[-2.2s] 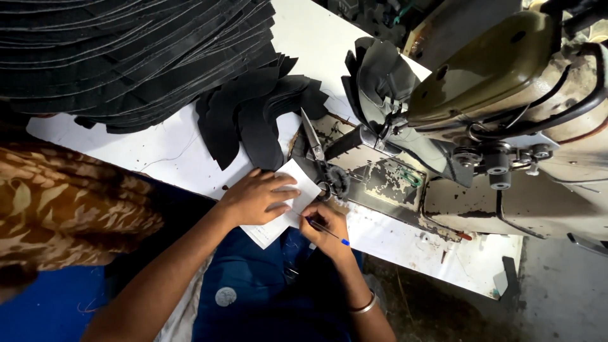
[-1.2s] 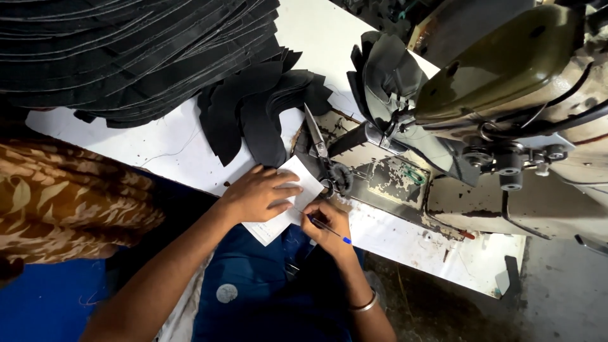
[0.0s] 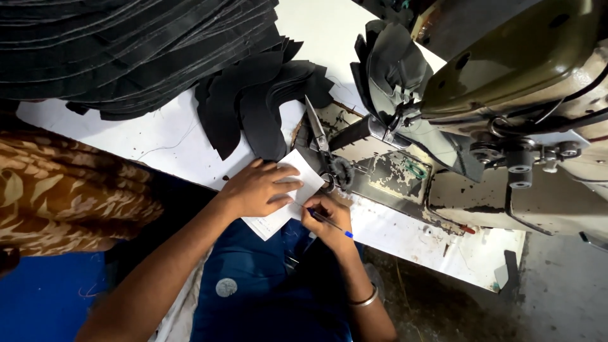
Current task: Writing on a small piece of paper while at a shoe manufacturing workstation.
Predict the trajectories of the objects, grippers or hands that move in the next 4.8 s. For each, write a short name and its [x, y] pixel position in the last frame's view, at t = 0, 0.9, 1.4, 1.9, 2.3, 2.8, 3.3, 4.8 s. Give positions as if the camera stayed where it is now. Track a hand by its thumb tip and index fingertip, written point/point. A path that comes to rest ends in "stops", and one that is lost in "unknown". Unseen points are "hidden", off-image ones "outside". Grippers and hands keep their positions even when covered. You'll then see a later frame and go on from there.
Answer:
ballpoint pen with blue end: [331, 223] [333, 222] [333, 222] [332, 227] [334, 224] [335, 217] [330, 207] [332, 221]
left hand: [289, 203]/[299, 186] [290, 202]/[300, 186] [290, 202]/[300, 186] [290, 203]/[301, 186] [289, 202]/[301, 185] [290, 200]/[301, 184] [265, 195]/[255, 177] [294, 201]/[303, 183]
right hand: [303, 212]/[307, 207] [307, 209]/[310, 205] [307, 209]/[311, 204] [304, 215]/[308, 210] [308, 211]/[311, 206] [307, 201]/[312, 190] [301, 199]/[319, 179] [314, 211]/[313, 203]

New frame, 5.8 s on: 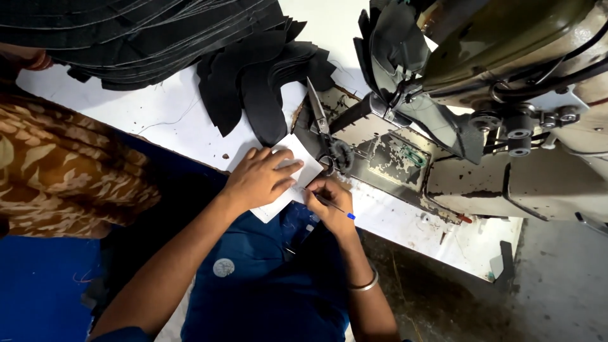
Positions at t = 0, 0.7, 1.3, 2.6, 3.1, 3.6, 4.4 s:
left hand: [293, 183]/[301, 166] [293, 183]/[301, 165] [292, 183]/[300, 165] [256, 187]/[243, 164] [286, 179]/[297, 165] stops
right hand: [307, 193]/[310, 190] [306, 194]/[309, 191] [305, 200]/[307, 195] [303, 183]/[320, 175] stops

